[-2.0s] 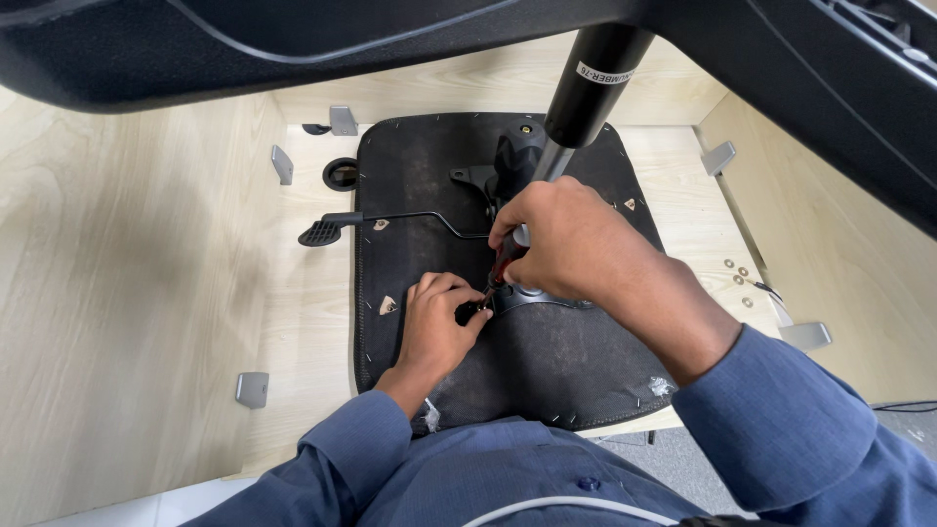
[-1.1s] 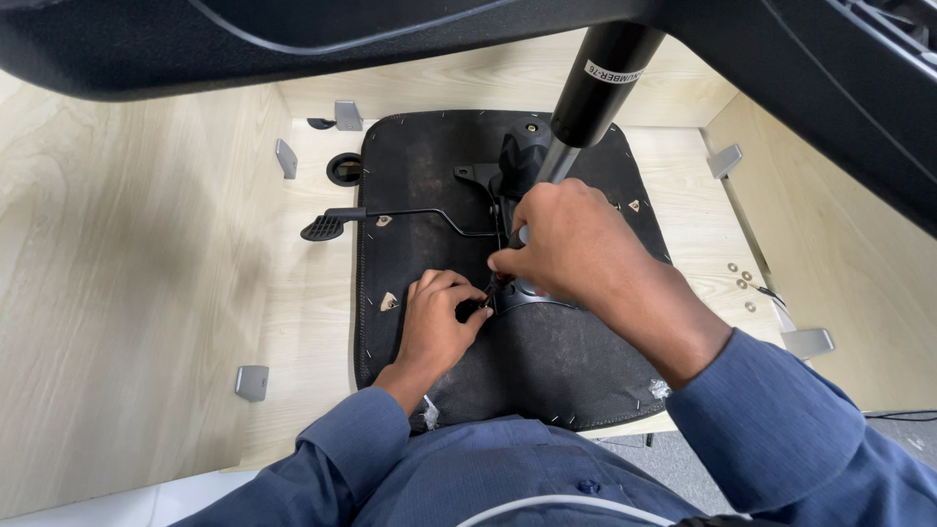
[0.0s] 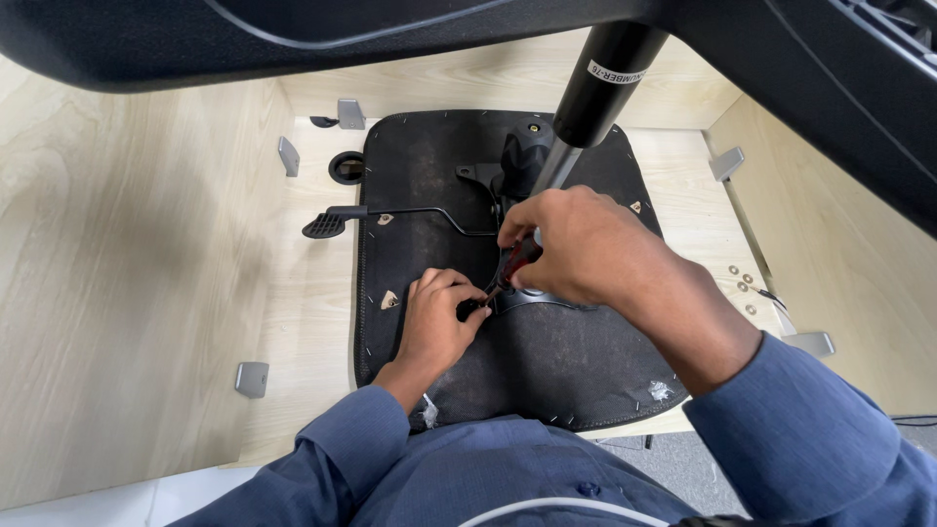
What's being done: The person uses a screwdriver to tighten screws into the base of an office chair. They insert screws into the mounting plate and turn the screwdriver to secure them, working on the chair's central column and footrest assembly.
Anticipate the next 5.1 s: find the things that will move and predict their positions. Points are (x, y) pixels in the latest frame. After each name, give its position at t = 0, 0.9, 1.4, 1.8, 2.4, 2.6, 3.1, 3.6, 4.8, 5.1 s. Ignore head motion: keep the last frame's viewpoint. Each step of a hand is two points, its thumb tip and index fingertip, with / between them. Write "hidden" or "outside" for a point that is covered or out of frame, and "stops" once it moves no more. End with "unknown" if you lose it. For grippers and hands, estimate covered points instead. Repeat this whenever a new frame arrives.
right hand: (518, 284)/(513, 247) (520, 279)/(509, 250) (504, 256)/(536, 278) (537, 280)/(515, 252) (490, 262)/(525, 263) (502, 279)/(513, 243) (528, 281)/(516, 253) (500, 251)/(539, 271) (530, 283)/(526, 253) (507, 251)/(543, 277)

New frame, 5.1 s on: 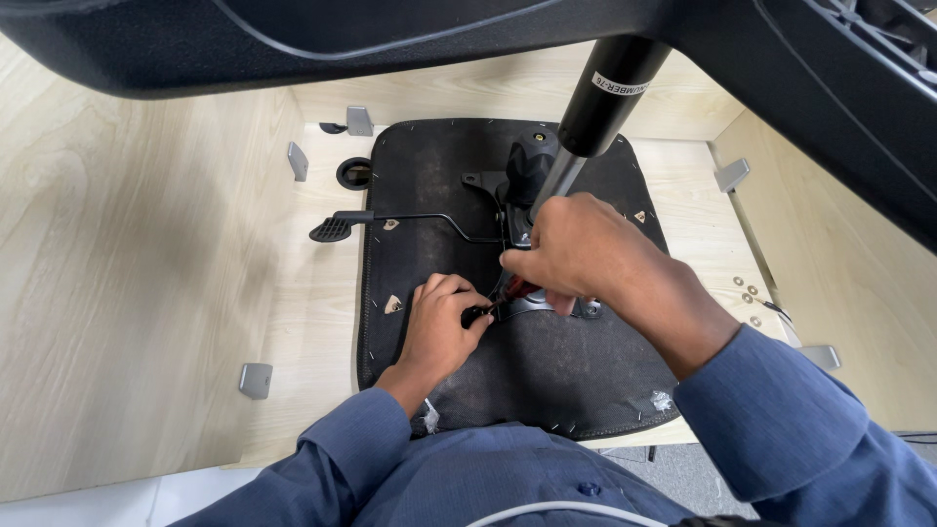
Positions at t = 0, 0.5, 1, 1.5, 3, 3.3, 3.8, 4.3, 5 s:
red and black screwdriver: (512, 283) (517, 273) (513, 280) (522, 268) (510, 271) (519, 263) (514, 274) (519, 265) (521, 254)
right hand: (513, 260)/(548, 287) (518, 299)/(520, 261) (517, 260)/(549, 285) (539, 291)/(531, 251) (489, 244)/(546, 265) (534, 279)/(516, 243) (499, 250)/(552, 283) (542, 277)/(533, 245) (500, 274)/(534, 254)

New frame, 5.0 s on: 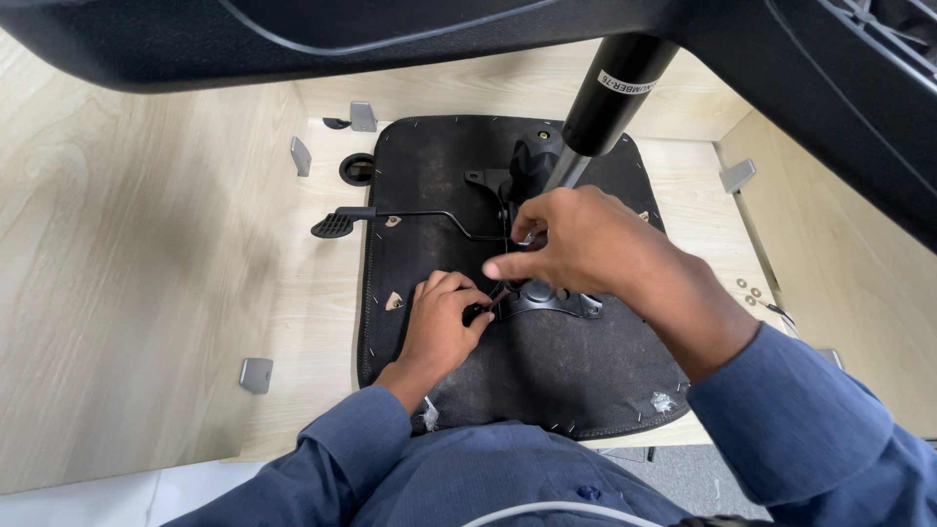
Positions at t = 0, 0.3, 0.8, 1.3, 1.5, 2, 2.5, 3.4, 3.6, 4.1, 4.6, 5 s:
red and black screwdriver: (524, 252) (520, 263) (512, 276) (518, 270) (511, 270) (511, 267) (505, 281) (533, 249) (540, 231) (542, 242) (567, 244) (582, 240)
brass screw: hidden hidden hidden hidden hidden hidden hidden (448, 288) (448, 299) (499, 280) (528, 286) (536, 289)
left hand: (490, 317)/(486, 305) (489, 317)/(485, 305) (489, 318)/(485, 305) (489, 318)/(485, 306) (489, 318)/(487, 306) (488, 319)/(485, 305) (487, 318)/(484, 305) (444, 303)/(449, 295) (446, 295)/(453, 293) (501, 281)/(506, 273) (537, 282)/(533, 279) (536, 262)/(536, 283)
right hand: (502, 272)/(537, 252) (534, 274)/(531, 247) (489, 251)/(539, 283) (534, 292)/(523, 262) (527, 287)/(522, 273) (520, 276)/(538, 282) (523, 267)/(546, 287) (552, 240)/(562, 244) (562, 230)/(561, 231) (561, 274)/(549, 264) (541, 285)/(551, 287) (552, 290)/(570, 284)

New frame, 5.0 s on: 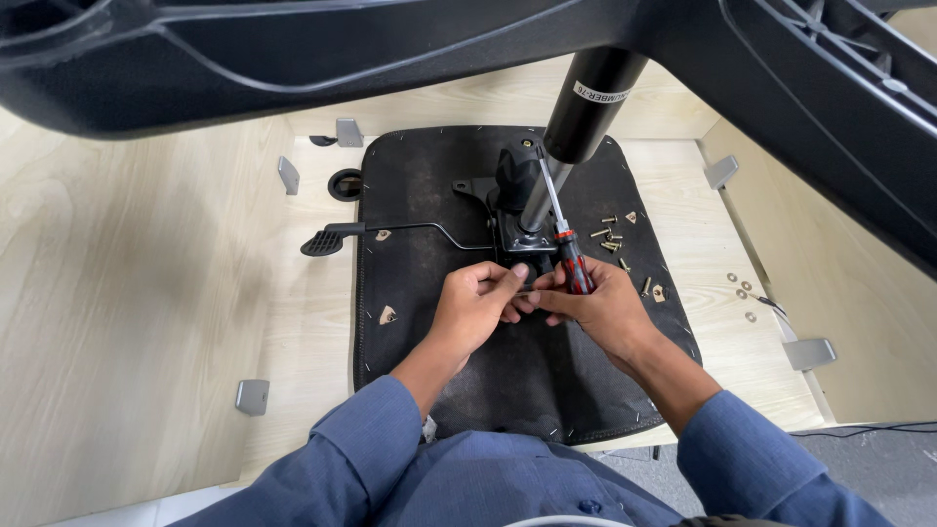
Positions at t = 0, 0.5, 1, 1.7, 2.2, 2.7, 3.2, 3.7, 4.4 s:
red and black screwdriver: (567, 243) (584, 257) (591, 269) (597, 279) (598, 280) (599, 279) (599, 282) (603, 280) (603, 273)
brass screw: (524, 294) (557, 302) (576, 303) (584, 311) (580, 312) (583, 310) stops
left hand: (522, 267)/(524, 288) (539, 339)/(538, 277) (556, 348)/(559, 301) (553, 340)/(561, 300) (550, 340)/(568, 304) (550, 340)/(569, 311) (549, 341)/(572, 313) (548, 345)/(571, 314) (550, 343)/(553, 297)
right hand: (540, 295)/(557, 288) (563, 304)/(579, 300) (581, 311)/(594, 311) (590, 323)/(595, 317) (590, 325)/(593, 314) (594, 320)/(596, 311) (594, 322)/(598, 314) (599, 320)/(601, 313) (599, 317)/(605, 311)

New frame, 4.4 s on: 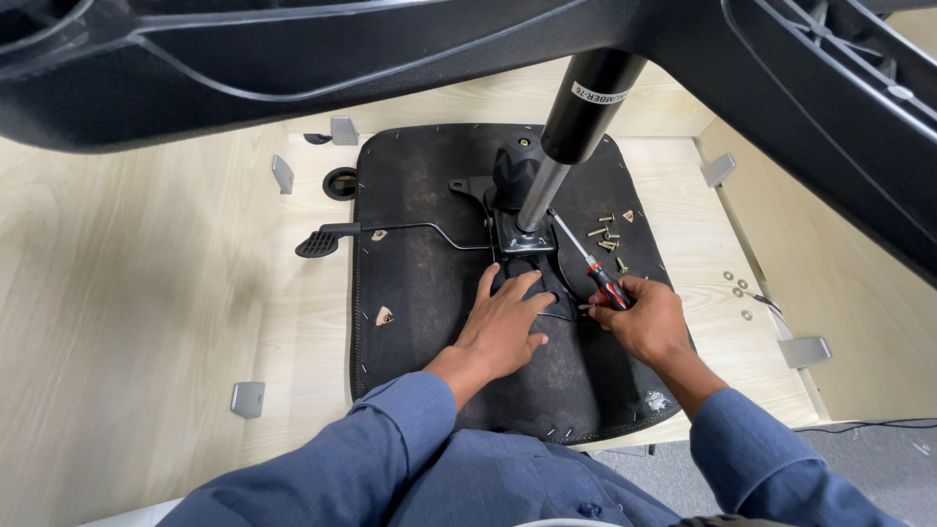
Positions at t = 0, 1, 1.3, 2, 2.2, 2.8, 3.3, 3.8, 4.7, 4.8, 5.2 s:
red and black screwdriver: (597, 271) (597, 267) (594, 264) (600, 264) (614, 266) (625, 270) (619, 274) (615, 272) (623, 270) (630, 262) (660, 273)
left hand: (544, 341)/(547, 296) (530, 314)/(549, 292) (529, 313)/(546, 302) (572, 321)/(552, 248) (590, 372)/(547, 257) (593, 374)/(550, 258) (596, 336)/(553, 254) (587, 321)/(553, 255) (601, 308)/(592, 307) (601, 309)/(595, 306) (602, 302)/(597, 295)
right hand: (593, 315)/(599, 309) (585, 304)/(595, 299) (585, 301)/(594, 304) (587, 301)/(595, 303) (598, 299)/(604, 300) (603, 301)/(609, 305) (599, 303)/(604, 306) (595, 301)/(599, 305) (605, 300)/(616, 307) (614, 289)/(627, 303) (678, 277)/(693, 275)

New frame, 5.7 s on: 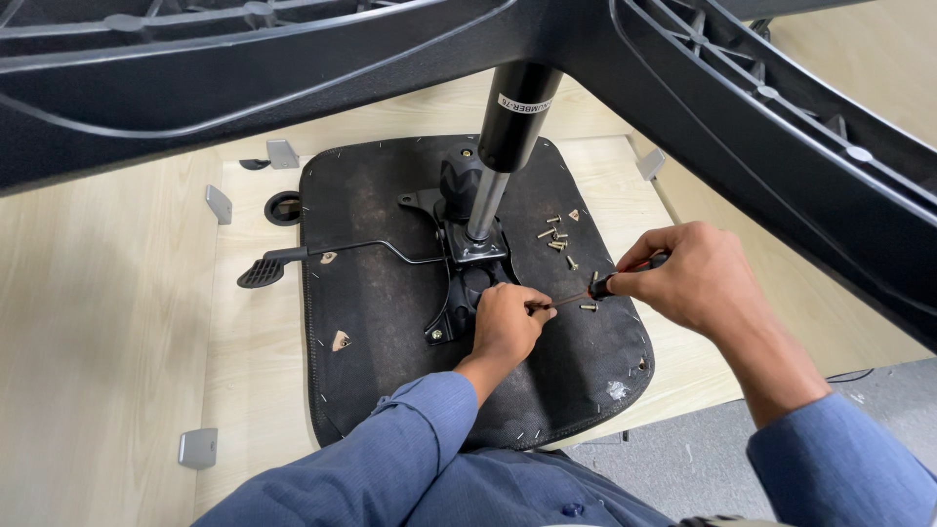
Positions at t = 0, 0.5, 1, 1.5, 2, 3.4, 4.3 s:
red and black screwdriver: (606, 284) (602, 280) (598, 278) (587, 268) (584, 274) (583, 268) (583, 267)
right hand: (614, 289)/(630, 282) (610, 286)/(622, 273) (611, 288)/(612, 271) (601, 281)/(598, 261) (580, 259)/(612, 264) (590, 265)/(614, 256) (599, 271)/(603, 247)

